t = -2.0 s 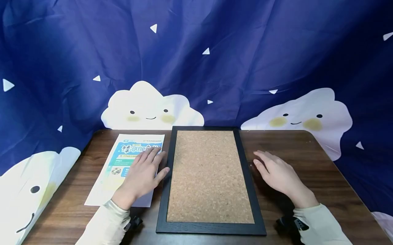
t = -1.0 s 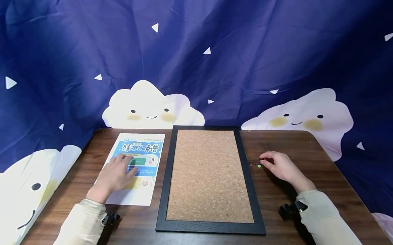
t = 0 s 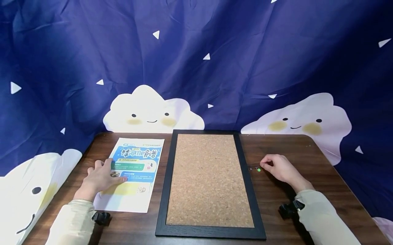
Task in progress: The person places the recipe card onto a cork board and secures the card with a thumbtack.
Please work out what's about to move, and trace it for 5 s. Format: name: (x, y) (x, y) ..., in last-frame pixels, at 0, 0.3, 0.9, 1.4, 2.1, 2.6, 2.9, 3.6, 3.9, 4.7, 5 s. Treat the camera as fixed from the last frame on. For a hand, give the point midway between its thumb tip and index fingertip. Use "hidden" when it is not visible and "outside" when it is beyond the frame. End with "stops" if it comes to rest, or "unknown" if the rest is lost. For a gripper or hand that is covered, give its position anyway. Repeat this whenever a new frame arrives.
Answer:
colorful printed recipe card: (127, 172) (127, 172) (127, 171) (124, 171) (120, 159) (149, 158) (164, 160) (183, 167) (192, 169) (203, 170) (206, 171)
left hand: (123, 169) (124, 169) (122, 168) (106, 164) (98, 155) (128, 153) (143, 156) (163, 161) (172, 162) (183, 164) (185, 164)
right hand: (265, 166) (267, 165) (268, 165) (269, 169) (268, 163) (268, 160) (268, 160) (263, 160) (260, 160) (256, 160) (255, 160)

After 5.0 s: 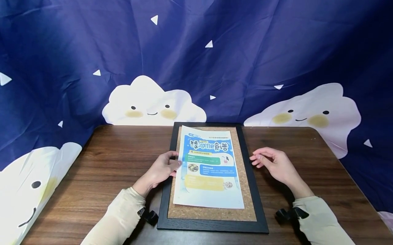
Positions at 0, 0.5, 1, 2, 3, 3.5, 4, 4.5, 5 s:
left hand: (186, 158) (185, 156) (182, 156) (189, 167) stops
right hand: (259, 154) (257, 156) (254, 156) (240, 154) (221, 148) (214, 144) (206, 141) (201, 140) (197, 138)

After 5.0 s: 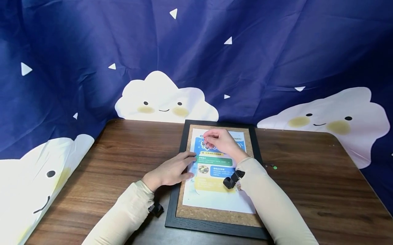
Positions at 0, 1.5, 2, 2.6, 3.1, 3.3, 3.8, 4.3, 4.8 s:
right hand: (209, 137) (200, 131) (199, 131) (200, 132) (200, 132) (201, 133) (204, 130) (205, 134) (209, 139)

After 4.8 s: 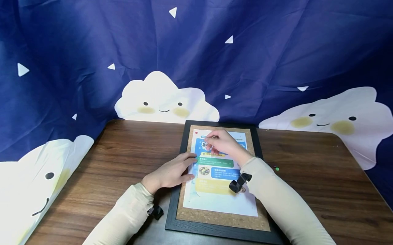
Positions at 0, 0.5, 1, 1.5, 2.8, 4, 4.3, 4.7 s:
right hand: (209, 139) (218, 141) (227, 144) (234, 145) (253, 151) (274, 164) (274, 166) (275, 168)

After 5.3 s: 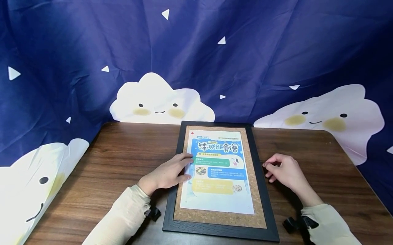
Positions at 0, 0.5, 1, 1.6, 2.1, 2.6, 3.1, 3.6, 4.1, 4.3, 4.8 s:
right hand: (270, 165) (268, 160) (266, 157) (263, 155) (261, 156) (259, 154) (254, 151) (251, 142) (247, 138) (245, 138) (239, 135)

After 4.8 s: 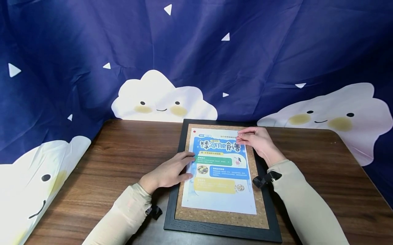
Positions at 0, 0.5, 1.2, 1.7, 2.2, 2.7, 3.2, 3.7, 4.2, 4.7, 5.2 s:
right hand: (242, 134) (242, 131) (242, 133) (242, 133) (242, 133) (243, 134) (251, 135) (267, 139) (275, 146) (279, 158) (277, 165)

